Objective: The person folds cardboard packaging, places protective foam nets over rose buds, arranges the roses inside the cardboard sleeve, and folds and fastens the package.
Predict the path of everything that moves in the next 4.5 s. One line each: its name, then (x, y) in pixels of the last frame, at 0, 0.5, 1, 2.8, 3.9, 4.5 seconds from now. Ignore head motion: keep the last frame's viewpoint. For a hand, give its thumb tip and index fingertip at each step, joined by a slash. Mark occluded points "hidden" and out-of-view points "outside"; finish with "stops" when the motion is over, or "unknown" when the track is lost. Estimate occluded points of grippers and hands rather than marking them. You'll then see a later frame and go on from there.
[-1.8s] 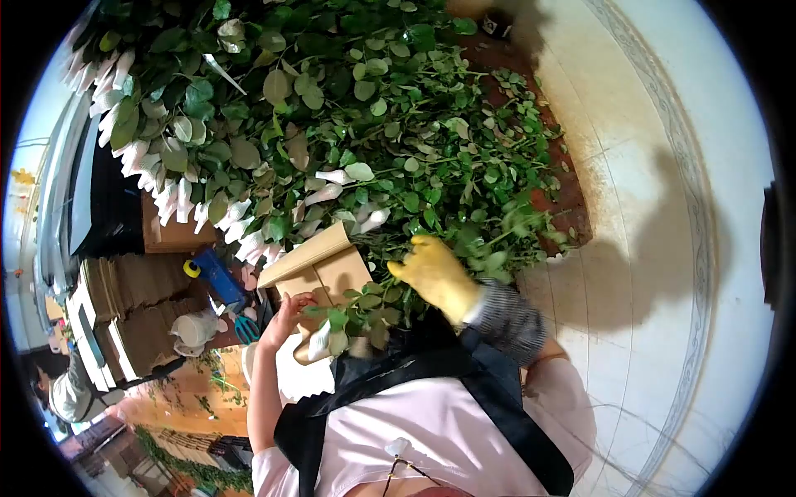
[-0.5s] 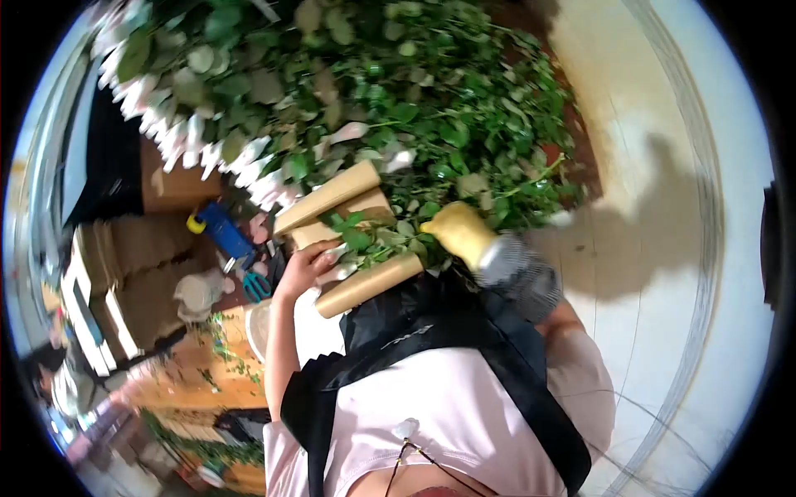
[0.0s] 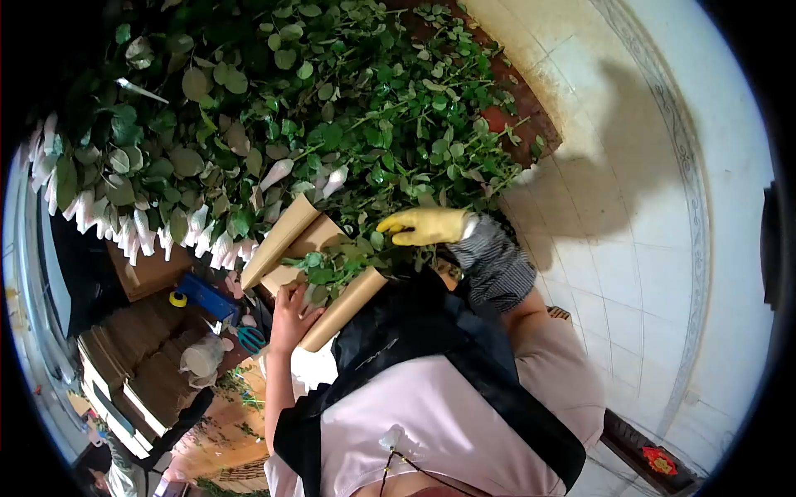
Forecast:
long-stemmed rose: (363, 122) (369, 120) (365, 71) (380, 240) hidden hidden
long-stemmed rose: (400, 130) (400, 130) (400, 130) (424, 56) (380, 224) (387, 228)
white foam net: (335, 181) (335, 181) (335, 181) (298, 81) hidden hidden
left hand: (321, 310)/(304, 285) (321, 309)/(304, 285) (322, 309)/(304, 284) (320, 308)/(301, 285) (306, 305)/(300, 296) (306, 302)/(299, 291)
right hand: (394, 239)/(378, 224) (384, 117)/(372, 110) (375, 63)/(365, 59) (456, 57)/(450, 41) (394, 221)/(390, 223) (427, 82)/(422, 73)

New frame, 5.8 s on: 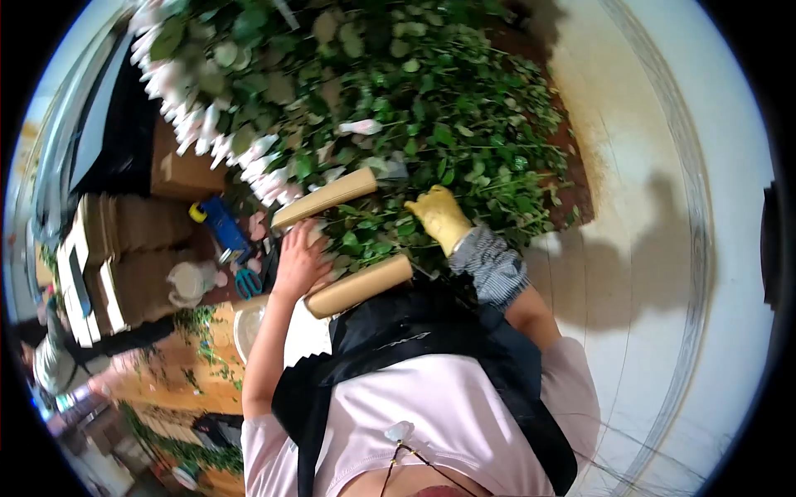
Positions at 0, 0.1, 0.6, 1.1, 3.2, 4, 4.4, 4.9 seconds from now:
long-stemmed rose: hidden hidden hidden hidden (406, 224) (388, 199) (405, 213) (392, 197)
white foam net: hidden hidden hidden hidden (313, 241) (278, 211) (307, 225) (308, 224)
left hand: (326, 264)/(323, 237) (326, 265)/(323, 237) (324, 266)/(321, 241) (327, 265)/(319, 243) (327, 264)/(318, 241) (329, 264)/(318, 239) (330, 263)/(319, 241) (296, 261)/(290, 250)
right hand: (421, 209)/(416, 211) (423, 216)/(418, 217) (415, 212)/(404, 208) (437, 134)/(430, 128) (404, 224)/(394, 219) (421, 194)/(397, 183) (392, 205)/(388, 202) (390, 213)/(380, 188)

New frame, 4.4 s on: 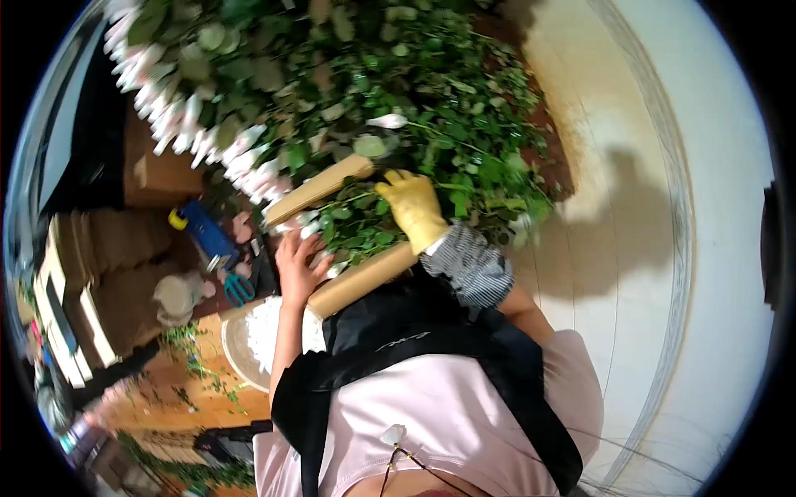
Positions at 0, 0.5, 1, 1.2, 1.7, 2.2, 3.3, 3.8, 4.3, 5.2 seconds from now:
long-stemmed rose: hidden (410, 234) (409, 236) (405, 237) (391, 236) (391, 236) (391, 236) (391, 236) (391, 236) hidden
long-stemmed rose: (399, 196) (399, 196) (399, 196) (399, 196) (399, 196) (399, 196) (390, 189) (377, 200) (377, 200) (384, 203)
long-stemmed rose: (404, 199) (383, 186) stops
white foam net: (335, 270) (335, 270) (321, 273) (247, 289) (299, 269) hidden hidden hidden hidden hidden
white foam net: hidden (321, 258) (321, 258) (321, 258) (322, 256) (297, 255) hidden hidden hidden hidden
white foam net: hidden (314, 244) (314, 244) (314, 244) (314, 244) (320, 243) (293, 238) hidden hidden hidden
white foam net: (302, 220) (302, 219) (302, 219) (302, 219) (302, 219) (302, 219) (305, 217) (251, 348) hidden hidden
left hand: (328, 258)/(314, 236) (293, 260)/(286, 249) (316, 276)/(315, 276) (242, 285)/(251, 287) (316, 262)/(312, 267) (307, 250)/(300, 255) (295, 230)/(296, 236) (253, 340)/(242, 344) (301, 256)/(300, 252) (334, 272)/(331, 273)
right hand: (391, 192)/(385, 189) (393, 199)/(382, 175) (349, 260)/(354, 253) (349, 265)/(348, 259) (344, 252)/(352, 244) (337, 237)/(344, 228) (327, 214)/(335, 209) (333, 233)/(325, 223) (337, 263)/(342, 252) (322, 227)/(329, 219)

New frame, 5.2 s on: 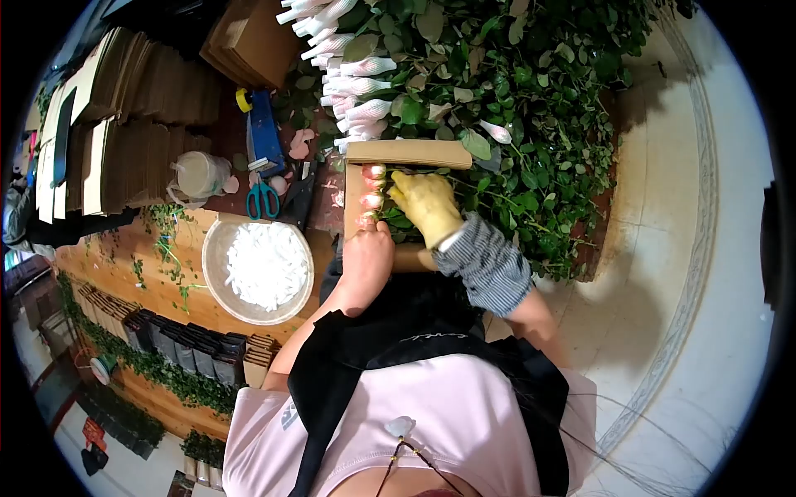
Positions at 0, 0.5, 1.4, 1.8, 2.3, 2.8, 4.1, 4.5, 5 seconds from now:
brown corrugated cardboard sleeve: (398, 206) (398, 206) (398, 206) (398, 206) (398, 206) (428, 232) (400, 214) (393, 214) (381, 202)
small cardboard strip: hidden hidden hidden hidden hidden hidden hidden (379, 200) (360, 199)
left hand: (379, 238)/(376, 238) (390, 237)/(383, 236) (402, 226)/(386, 217) (396, 216)/(382, 204) (380, 208)/(379, 198) (355, 198)/(366, 193) (62, 194)/(58, 189) (373, 197)/(362, 203) (397, 227)/(374, 207)
right hand: (392, 190)/(401, 186) (384, 205)/(384, 186) (379, 188)/(389, 178) (380, 185)/(388, 177) (440, 293)/(422, 285) (472, 306)/(439, 235) (400, 208)/(388, 175) (404, 211)/(402, 199) (389, 215)/(378, 178)

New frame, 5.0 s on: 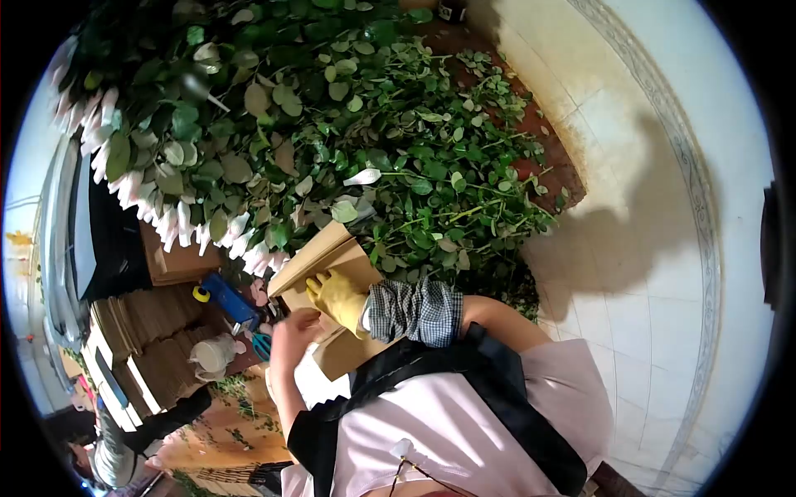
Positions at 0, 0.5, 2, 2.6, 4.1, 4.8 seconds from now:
long-stemmed rose: (448, 180) (451, 182) (421, 270) (421, 270) (421, 270) hidden
long-stemmed rose: hidden hidden (449, 132) (409, 259) (400, 278) (400, 278)
long-stemmed rose: hidden hidden hidden hidden (337, 170) (416, 259)
left hand: (326, 319)/(311, 313) (353, 334)/(338, 315) (336, 327)/(328, 318) (335, 325)/(329, 312) stops
right hand: (338, 304)/(310, 285) (468, 186)/(471, 175) (475, 137)/(466, 123) (415, 264)/(413, 263) (346, 164)/(338, 164) (434, 257)/(429, 256)

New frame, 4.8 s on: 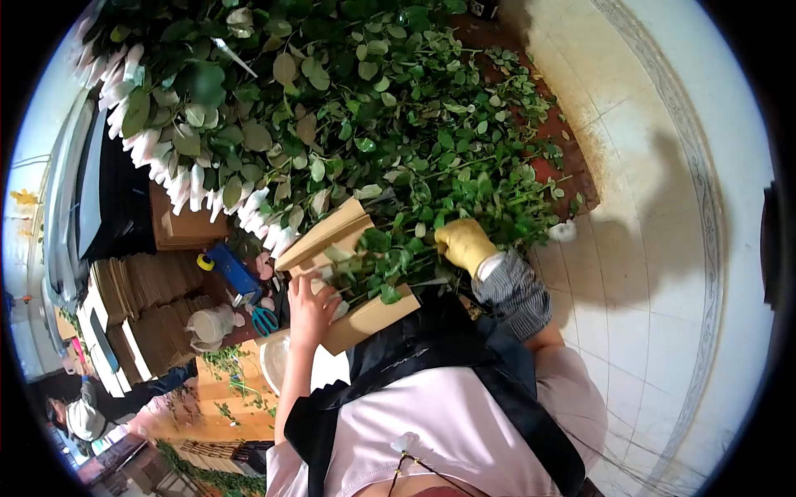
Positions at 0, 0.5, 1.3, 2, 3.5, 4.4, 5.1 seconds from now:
long-stemmed rose: hidden hidden (263, 132) (307, 289) (410, 241) stops
long-stemmed rose: hidden hidden hidden hidden (469, 137) (416, 226) (376, 230)
left hand: (336, 301)/(331, 291) (336, 302)/(329, 290) (337, 301)/(328, 288) (338, 304)/(325, 282) (337, 299)/(321, 274) (339, 298)/(323, 272) (268, 463)/(296, 476)
right hand: (447, 246)/(442, 244) (345, 139)/(333, 117) (275, 122)/(257, 120) (309, 272)/(293, 268) (489, 136)/(485, 129) (413, 231)/(404, 216) (372, 254)/(358, 232)

